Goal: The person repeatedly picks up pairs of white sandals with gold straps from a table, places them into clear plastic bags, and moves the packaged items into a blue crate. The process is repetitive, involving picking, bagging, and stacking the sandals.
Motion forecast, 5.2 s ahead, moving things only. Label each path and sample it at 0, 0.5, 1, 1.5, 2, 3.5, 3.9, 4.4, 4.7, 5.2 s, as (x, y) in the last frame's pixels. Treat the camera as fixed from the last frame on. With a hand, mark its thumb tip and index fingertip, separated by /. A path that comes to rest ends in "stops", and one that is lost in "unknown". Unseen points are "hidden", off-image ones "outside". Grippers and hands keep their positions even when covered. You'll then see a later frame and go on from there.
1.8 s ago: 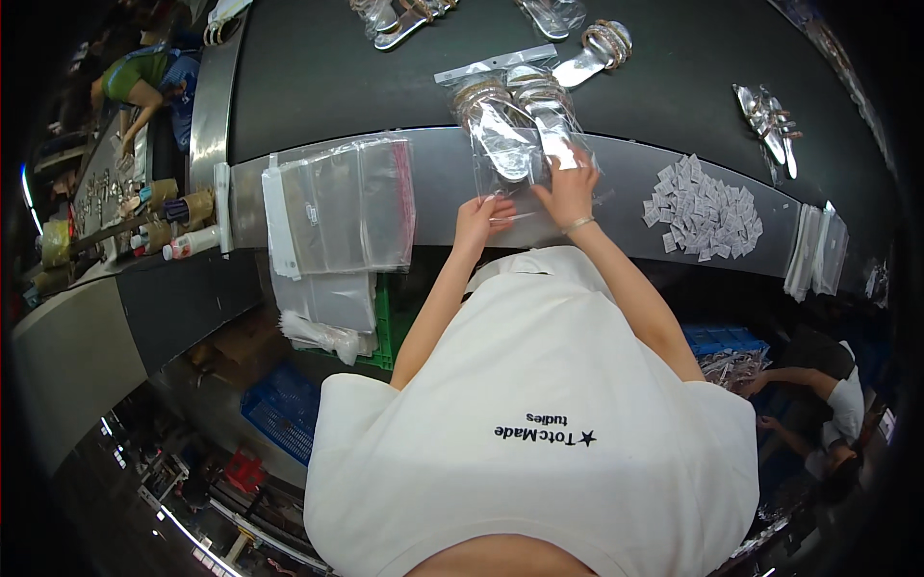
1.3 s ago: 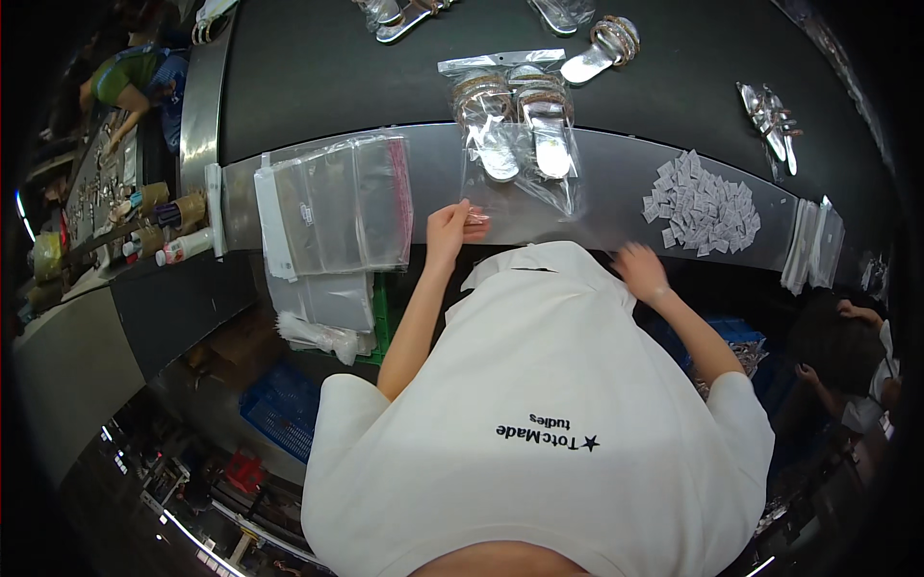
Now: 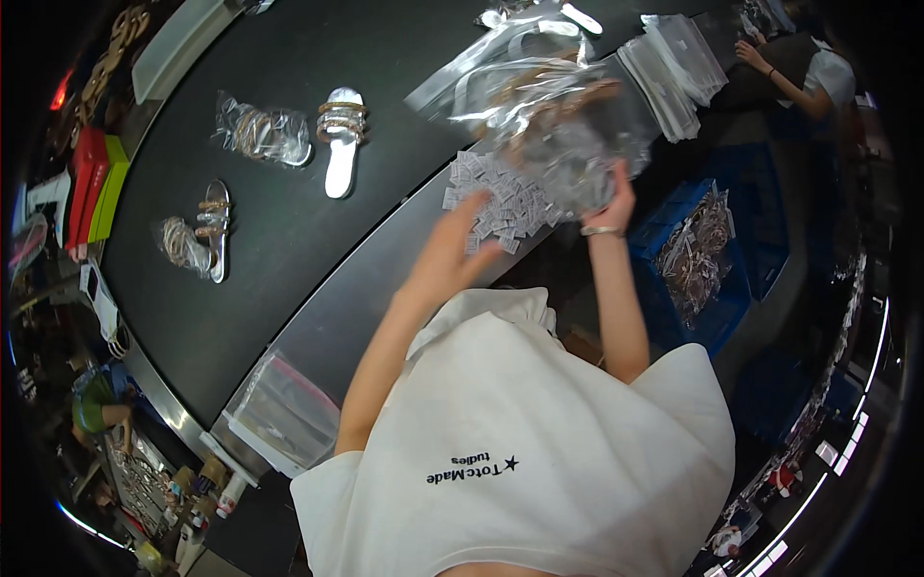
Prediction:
bagged pair of sandals: (541, 118) (611, 91) (620, 102) stops
gold-strapped sandal: (341, 138) (344, 134) (402, 237) (402, 237) (409, 230) (328, 389) (292, 352) (244, 260) (252, 243) (287, 213)
plastic-wrapped sandal: (264, 133) (264, 133) (264, 133) (285, 177) (346, 313) (328, 412) (289, 388) (228, 317) (232, 307) (251, 284)
clear plastic bag: (286, 411) (286, 411) (286, 411) (286, 411) (286, 411) (277, 420) (272, 358) (236, 290) (241, 287) (267, 263)
small white desiccant packet: hidden hidden hidden (475, 203) (423, 267) hidden hidden (257, 292) (265, 283) hidden
left hand: (487, 240)/(476, 201) (358, 190)/(357, 167) (338, 150)/(337, 137) (266, 229)/(274, 215) (343, 347)/(314, 340) (280, 419)/(277, 416) (307, 377)/(301, 363) (371, 362)/(372, 339) (323, 361)/(309, 341) (351, 350)/(326, 319)
right hand: (622, 161)/(606, 148) (620, 106)/(640, 112) (469, 179)/(464, 168) (468, 205)/(476, 203) (419, 271)/(435, 252) (336, 385)/(354, 369) (316, 351)/(331, 339) (261, 293)/(275, 295) (267, 284)/(279, 284) (308, 261)/(322, 255)

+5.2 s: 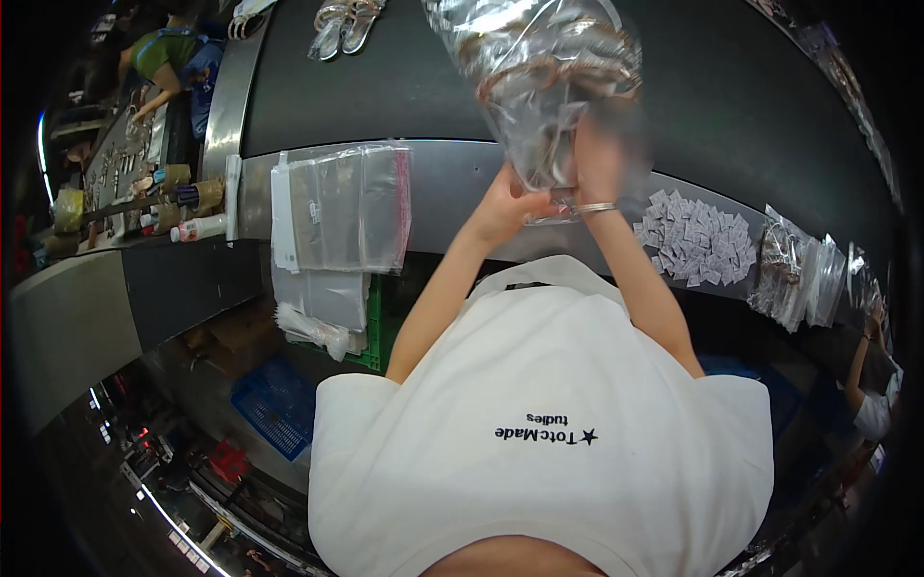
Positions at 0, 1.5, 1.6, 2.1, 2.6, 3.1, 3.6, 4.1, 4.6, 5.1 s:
gold-strapped sandal: (592, 79) (567, 160) (565, 159) (569, 152) (572, 154) (568, 190) (684, 148) (798, 278) (795, 278) hidden
plastic-wrapped sandal: (517, 79) (518, 151) (516, 151) (514, 140) (517, 140) (511, 179) (633, 109) (784, 283) (781, 280) hidden
clear plastic bag: (549, 84) (537, 156) (536, 155) (540, 148) (545, 149) (542, 180) (684, 102) (795, 269) (789, 267) (787, 263)
gold-strapped sandal: (361, 23) (361, 23) (361, 23) (361, 23) (361, 23) (361, 23) (361, 23) (361, 23) (361, 23) outside
plastic-wrapped sandal: (329, 29) (329, 29) (329, 29) (329, 29) (329, 29) (329, 29) (329, 29) (329, 29) (329, 29) outside
gold-strapped sandal: hidden (360, 113) (360, 113) (360, 113) (360, 113) (360, 113) (360, 113) (379, 101) (349, 60) (376, 78)
left hand: (554, 207)/(553, 167) (483, 212)/(497, 220) (480, 212)/(494, 221) (487, 211)/(497, 205) (484, 207)/(504, 197) (484, 201)/(486, 196) (630, 132)/(619, 121) (414, 116)/(406, 95) (338, 84)/(329, 65) (442, 46)/(431, 29)
right hand: (580, 120)/(579, 129) (513, 247)/(520, 241) (552, 268)/(558, 262) (592, 227)/(580, 215) (599, 222)/(583, 202) (601, 216)/(597, 220) (684, 177)/(680, 174) (786, 247)/(784, 248) (781, 249)/(769, 248) (721, 255)/(730, 252)

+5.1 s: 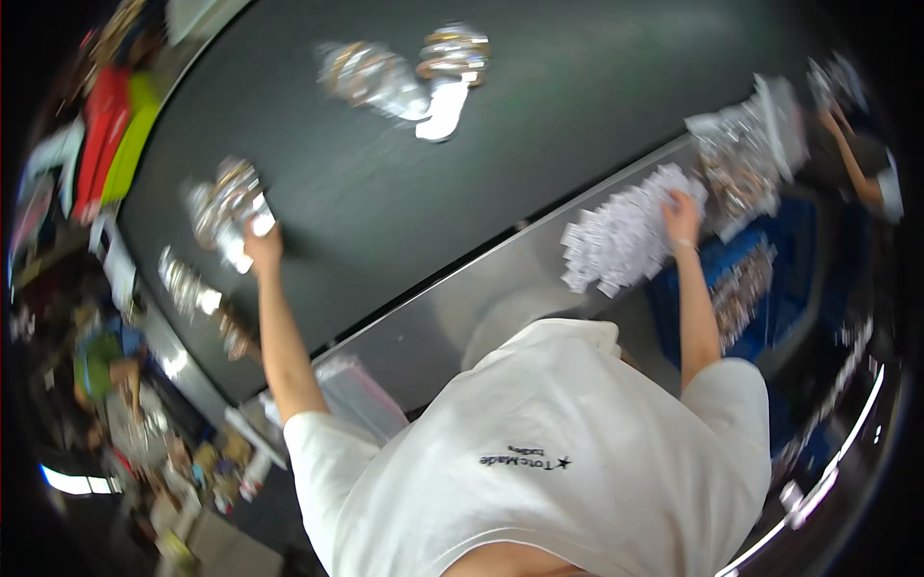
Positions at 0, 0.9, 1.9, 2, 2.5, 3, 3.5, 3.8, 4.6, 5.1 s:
gold-strapped sandal: (247, 199) (327, 227) (379, 173) (384, 171) (484, 290) (405, 323) (396, 383) (394, 404) (357, 344) (436, 251)
plastic-wrapped sandal: (215, 224) (297, 243) (331, 230) (331, 222) (404, 338) (390, 308) (409, 383) (414, 406) (334, 388) (400, 300)
clear plastic bag: (346, 404) (346, 404) (346, 404) (346, 404) (346, 404) (346, 404) (333, 416) (333, 422) (332, 366) (417, 273)
small white desiccant packet: hidden (510, 263) hidden hidden (502, 285) (443, 333) (440, 376) (436, 395) hidden hidden
left hand: (278, 222)/(257, 215) (340, 283)/(338, 284) (394, 247)/(373, 233) (388, 233)/(361, 221) (416, 362)/(393, 353) (400, 323)/(378, 320) (360, 397)/(354, 393) (339, 414)/(337, 414) (408, 437)/(394, 433) (452, 355)/(446, 334)
right hand: (665, 204)/(671, 193) (518, 253)/(513, 250) (396, 186)/(415, 164) (401, 185)/(411, 168) (503, 277)/(504, 284) (443, 328)/(448, 310) (430, 378)/(427, 345) (428, 395)/(424, 374) (391, 371)/(398, 355) (457, 298)/(473, 278)

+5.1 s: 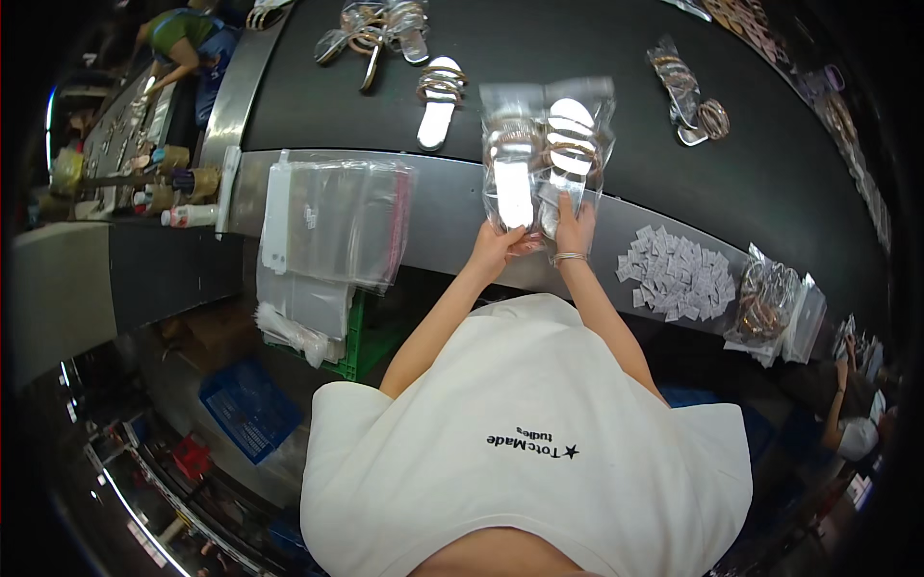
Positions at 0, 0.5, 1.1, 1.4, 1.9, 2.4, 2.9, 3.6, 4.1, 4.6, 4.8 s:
gold-strapped sandal: (569, 159) (587, 183) (587, 193) (585, 187) (584, 200) (589, 236) (755, 313) (762, 321) hidden hidden hidden
plastic-wrapped sandal: (511, 166) (535, 180) (538, 184) (535, 179) (535, 184) (540, 218) (752, 274) (741, 304) hidden hidden hidden
clear plastic bag: (544, 159) (561, 186) (559, 191) (561, 186) (560, 194) (569, 219) (767, 281) (762, 298) (765, 308) stops
gold-strapped sandal: (440, 101) (440, 101) (440, 101) (440, 101) (440, 101) (440, 101) (440, 101) (482, 108) (582, 201) stops
plastic-wrapped sandal: (409, 29) (409, 29) (409, 29) (409, 29) (409, 29) (409, 29) (409, 29) (409, 29) (436, 46) (435, 89) (451, 193)
left hand: (521, 226)/(523, 213) (512, 239)/(519, 248) (504, 239)/(512, 251) (482, 247)/(489, 253) (505, 247)/(505, 241) (532, 236)/(530, 258) (660, 276)/(667, 264) (508, 142)/(513, 119) (498, 67)/(499, 49) (469, 48)/(464, 48) (481, 143)/(483, 142)
right hand: (559, 195)/(571, 200) (537, 247)/(549, 235) (511, 266)/(519, 264) (628, 377)/(628, 369) (604, 268)/(600, 264) (620, 261)/(588, 254) (742, 344)/(739, 325) (756, 349)/(752, 345) (753, 391)/(746, 400) (662, 264)/(672, 258) (652, 254)/(660, 247)

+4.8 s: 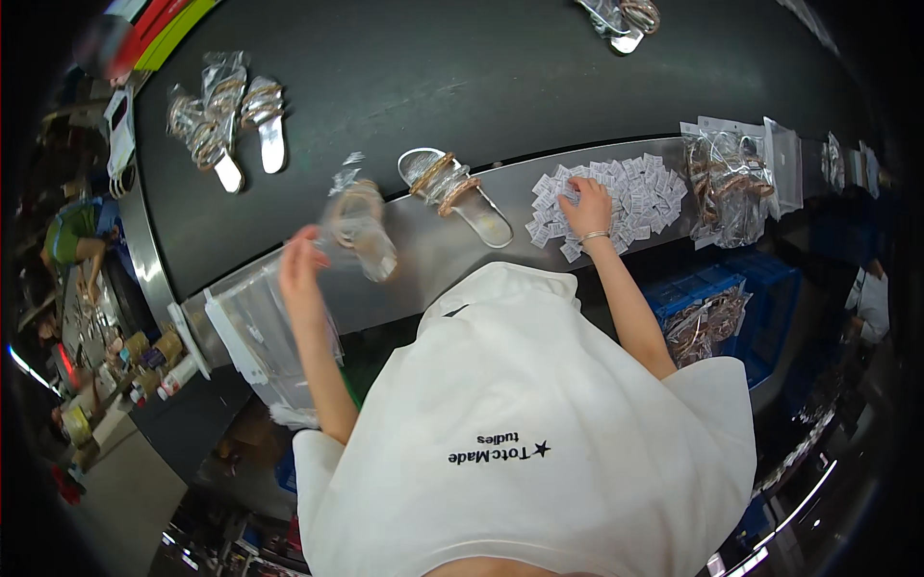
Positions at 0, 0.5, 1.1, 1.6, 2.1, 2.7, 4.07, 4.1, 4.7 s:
gold-strapped sandal: (455, 195) (455, 192) (315, 260) (340, 293) (346, 316) (341, 206) (445, 191) stops
plastic-wrapped sandal: (361, 225) (407, 231) (330, 244) (361, 290) (366, 317) (327, 213) (402, 202) (402, 203) (391, 202)
clear plastic bag: (271, 320) (271, 320) (271, 320) (271, 323) (289, 323) (301, 213) (422, 199) stops
small white desiccant packet: (569, 189) (490, 218) (342, 276) (371, 284) (368, 311) hidden hidden hidden hidden
left hand: (307, 240)/(314, 228) (387, 250)/(359, 227) (314, 295)/(292, 281) (288, 313)/(285, 311) (300, 324)/(299, 318) (384, 289)/(368, 276) (412, 283)/(429, 286) (410, 284)/(427, 286) (395, 278)/(402, 263)
right hand: (566, 195)/(572, 183) (493, 219)/(507, 206) (351, 285)/(359, 265) (370, 290)/(385, 264) (365, 307)/(380, 296) (377, 236)/(388, 216) (428, 294)/(428, 288) (429, 296)/(430, 289) (507, 241)/(493, 233)

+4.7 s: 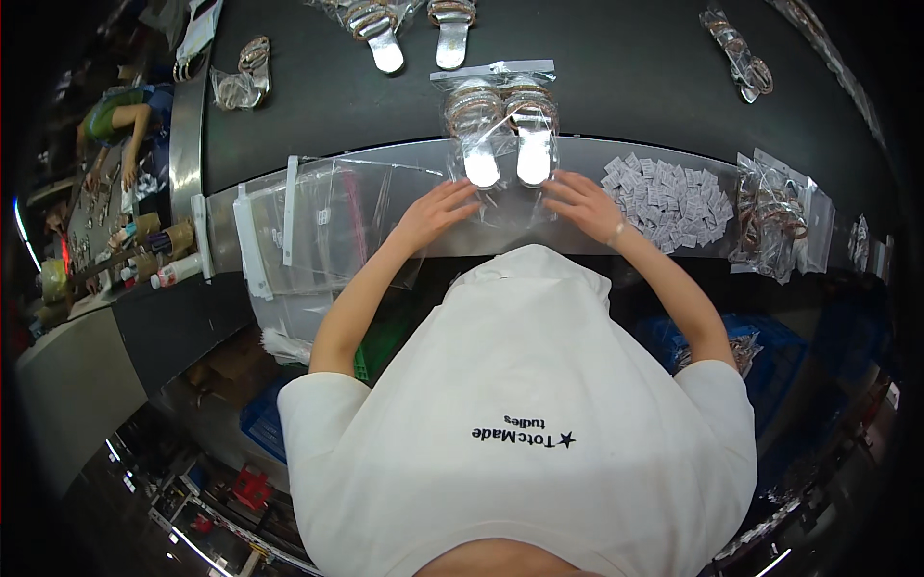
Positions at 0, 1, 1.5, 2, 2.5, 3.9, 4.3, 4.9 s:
gold-strapped sandal: (533, 133) (803, 237) (793, 213) hidden hidden hidden hidden hidden
plastic-wrapped sandal: (475, 134) (784, 254) (779, 240) hidden hidden hidden hidden hidden
clear plastic bag: (501, 137) (793, 229) (776, 220) stops
gold-strapped sandal: (452, 29) (452, 29) (452, 29) (525, 112) (540, 110) (465, 160) (424, 215) (407, 208)
plastic-wrapped sandal: hidden outside outside outside outside (432, 192) (415, 245) (396, 238)
clear plastic bag: (358, 219) (376, 203) (350, 212) (350, 212) (350, 212) (329, 224) (328, 227) (339, 206)
small white desiccant packet: hidden hidden hidden hidden (634, 163) (488, 218) (457, 244) (429, 238)
left hand: (455, 208)/(468, 195) (436, 175)/(425, 152) (456, 88)/(446, 65) (535, 72)/(527, 54) outside (389, 207)/(380, 192) (356, 209)/(355, 204) (370, 216)/(373, 202)
right hand: (574, 203)/(564, 192) (781, 195)/(772, 185) (749, 184)/(744, 183) (671, 195)/(678, 190) (639, 159)/(640, 161) (482, 211)/(489, 182) (455, 235)/(463, 211) (425, 233)/(434, 211)

